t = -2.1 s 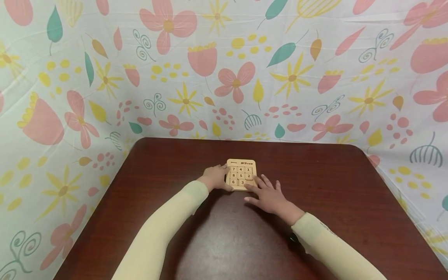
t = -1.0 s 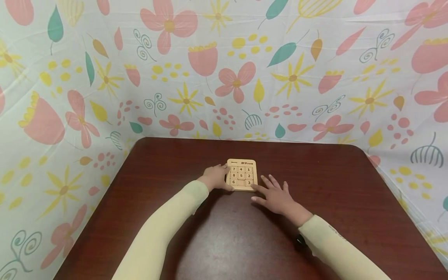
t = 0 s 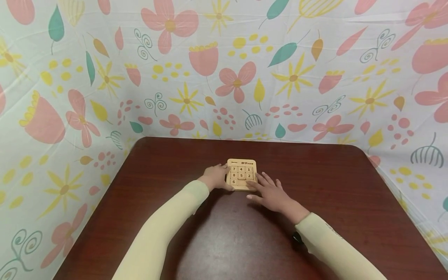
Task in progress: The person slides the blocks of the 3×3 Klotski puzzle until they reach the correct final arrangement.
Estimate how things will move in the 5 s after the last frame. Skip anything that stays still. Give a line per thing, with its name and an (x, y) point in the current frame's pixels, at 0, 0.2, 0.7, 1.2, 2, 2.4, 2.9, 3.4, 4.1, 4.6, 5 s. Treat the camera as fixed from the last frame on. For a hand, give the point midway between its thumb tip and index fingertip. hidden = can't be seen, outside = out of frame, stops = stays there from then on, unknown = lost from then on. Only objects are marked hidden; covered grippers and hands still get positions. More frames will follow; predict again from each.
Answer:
right hand: (255, 188) (250, 188) (244, 189) unknown

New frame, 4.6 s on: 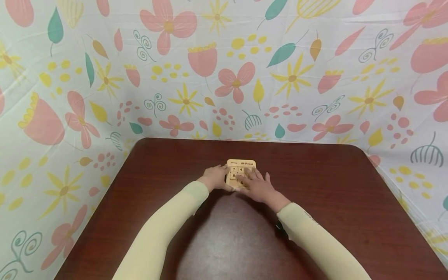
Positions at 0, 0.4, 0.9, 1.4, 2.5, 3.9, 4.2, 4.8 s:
right hand: (244, 182) (243, 183) (243, 184) (243, 187) (244, 191) (245, 183) (246, 179) (244, 174)

